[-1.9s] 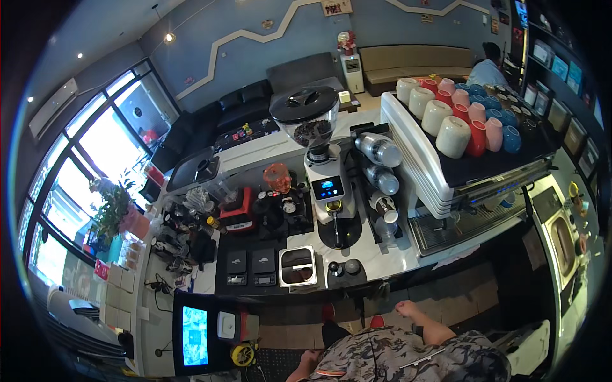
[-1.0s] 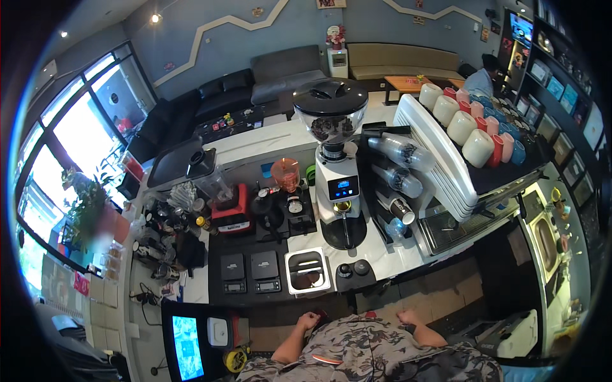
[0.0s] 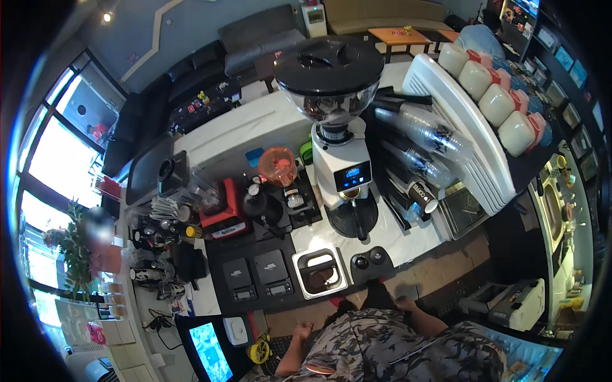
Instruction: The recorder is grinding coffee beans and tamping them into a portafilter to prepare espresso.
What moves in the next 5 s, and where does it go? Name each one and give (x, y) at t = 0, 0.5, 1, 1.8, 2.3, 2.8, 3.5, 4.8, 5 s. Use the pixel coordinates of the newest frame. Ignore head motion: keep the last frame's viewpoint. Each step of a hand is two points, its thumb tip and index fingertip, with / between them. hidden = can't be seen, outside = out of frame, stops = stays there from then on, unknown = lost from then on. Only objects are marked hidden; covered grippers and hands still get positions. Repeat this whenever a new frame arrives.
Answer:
left hand: (311, 330)/(310, 330) (324, 294)/(319, 296) (309, 316)/(302, 314) (315, 312)/(312, 312) (314, 317)/(309, 316) (312, 313)/(310, 313) stops
right hand: (397, 302)/(399, 302) (388, 285)/(388, 286) (379, 286)/(381, 286) (382, 294)/(383, 293) (380, 294)/(380, 292) (378, 294)/(380, 292) (379, 293)/(380, 292) (359, 254)/(363, 259) (363, 211)/(373, 206)

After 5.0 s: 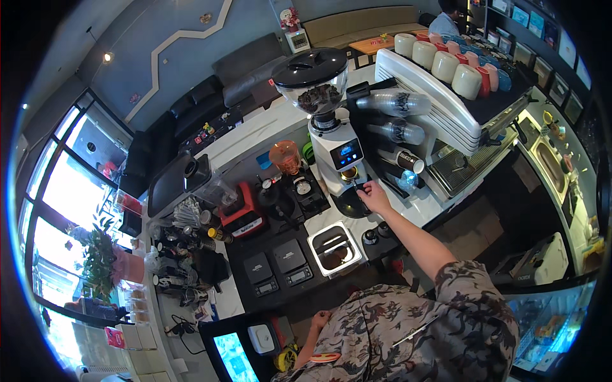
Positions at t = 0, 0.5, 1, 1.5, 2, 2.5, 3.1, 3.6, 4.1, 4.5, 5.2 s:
black-handled portafilter: (355, 185) (352, 187) (354, 187) (355, 187) (356, 190) (358, 188) (371, 206) (402, 272) (388, 270) (385, 270) (385, 265)
left hand: (329, 311)/(329, 312) (326, 321)/(326, 323) (340, 263)/(315, 248) (348, 267)/(312, 245) (347, 267)/(312, 245) (347, 268)/(312, 246) (347, 268)/(314, 245) (353, 274)/(343, 263) (388, 294)/(385, 294) (395, 285)/(396, 290) (390, 278)/(386, 276)
right hand: (358, 193)/(365, 187) (354, 192)/(363, 192) (354, 192)/(362, 190) (354, 194)/(362, 191) (358, 195)/(363, 192) (357, 196)/(364, 193) (375, 216)/(375, 216) (408, 277)/(407, 279) (393, 276)/(393, 278) (390, 277)/(388, 278) (393, 236)/(378, 231)

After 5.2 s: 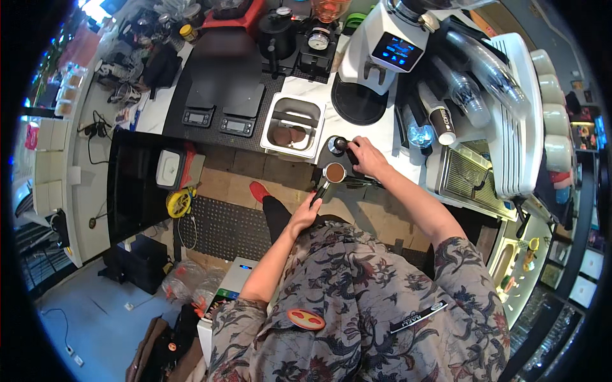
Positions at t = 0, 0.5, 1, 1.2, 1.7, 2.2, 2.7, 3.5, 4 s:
round black coffee distributor: (354, 153) (337, 171) stops
right hand: (358, 165)/(349, 146) (341, 180)/(335, 161) (339, 183)/(334, 164) (338, 181)/(340, 163) (341, 182)/(340, 163) (335, 177)/(336, 160) (334, 180)/(334, 164) (333, 182)/(328, 161) (332, 176)/(330, 157)

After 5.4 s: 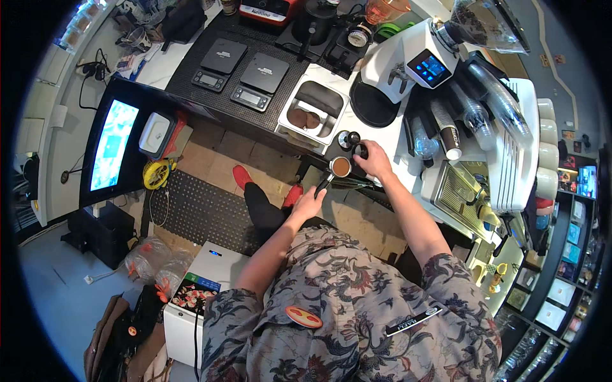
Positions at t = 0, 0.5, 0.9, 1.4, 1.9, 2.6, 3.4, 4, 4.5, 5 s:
black-handled portafilter: (331, 178) (329, 177) (331, 178) (331, 179) (331, 178) (298, 181) (424, 269) (457, 272) (468, 244) (473, 231)
steel tamper with black knob: (349, 139) (341, 149) (337, 167) (337, 167) (342, 165) (342, 141) (346, 146) stops
left hand: (323, 190)/(314, 189) (322, 191)/(312, 189) (325, 190)/(314, 189) (325, 192)/(316, 191) (323, 192)/(319, 188) (267, 196)/(265, 191) (403, 281)/(406, 267) (436, 285)/(447, 269) (498, 245)/(510, 239) (517, 283)/(526, 275)
right hand: (354, 160)/(358, 142) (347, 156)/(349, 143) (346, 171)/(349, 159) (342, 171)/(343, 158) (341, 167)/(341, 162) (333, 153)/(341, 135) (411, 271)/(408, 262) (446, 275)/(449, 266) (457, 253)/(456, 247) (460, 246)/(459, 240)

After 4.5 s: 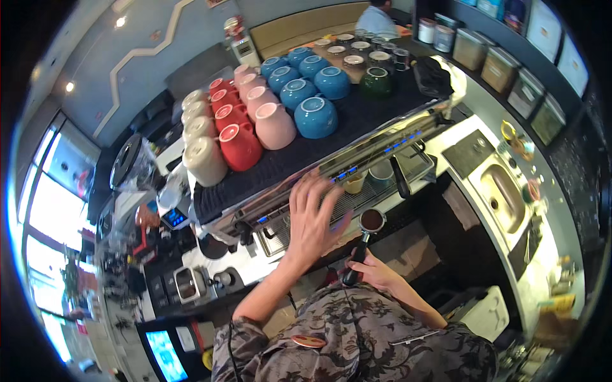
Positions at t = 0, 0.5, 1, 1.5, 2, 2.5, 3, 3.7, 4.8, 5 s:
black-handled portafilter: (366, 236) (363, 216) (364, 214) (366, 211) (367, 209) (360, 218) (343, 212) (373, 220) hidden hidden
left hand: (348, 216)/(342, 194) (346, 259)/(342, 231) outside outside/(202, 346) (333, 206)/(322, 191) (338, 187)/(318, 147) (342, 179)/(315, 143) (348, 176)/(317, 142) (338, 168)/(311, 143) (336, 170)/(312, 143)
right hand: (352, 263)/(354, 255) (359, 248)/(357, 243) (312, 217)/(308, 209) (296, 171)/(293, 163) (350, 245)/(349, 238) (346, 255)/(339, 247) (325, 246)/(325, 238) (355, 254)/(354, 244) (299, 231)/(298, 214) (294, 224)/(296, 202)

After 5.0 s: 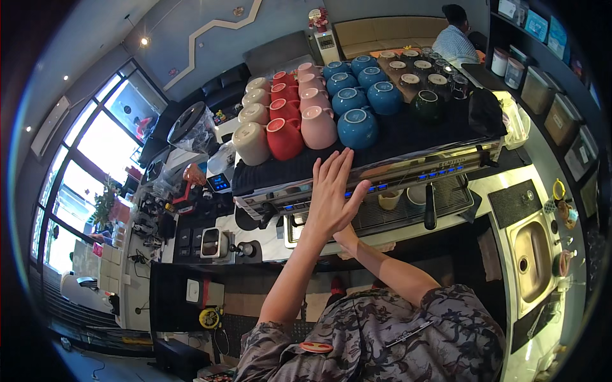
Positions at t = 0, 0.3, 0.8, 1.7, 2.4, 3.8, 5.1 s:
black-handled portafilter: hidden hidden (342, 235) (365, 218) stops
small yellowish measuring cup: (389, 200) (389, 200) (389, 200) (389, 202) (368, 208) (365, 210) (379, 207)
left hand: (365, 182)/(350, 152) (364, 183)/(351, 152) (361, 196)/(352, 156) (369, 186)/(352, 153) (359, 176)/(351, 153) (355, 171)/(351, 152) (341, 267)/(337, 267)
right hand: (323, 220)/(333, 201) (331, 218)/(340, 200) (334, 225)/(340, 213) (381, 212)/(404, 194) (363, 215)/(372, 192) (357, 220)/(377, 204) (421, 296)/(424, 293)

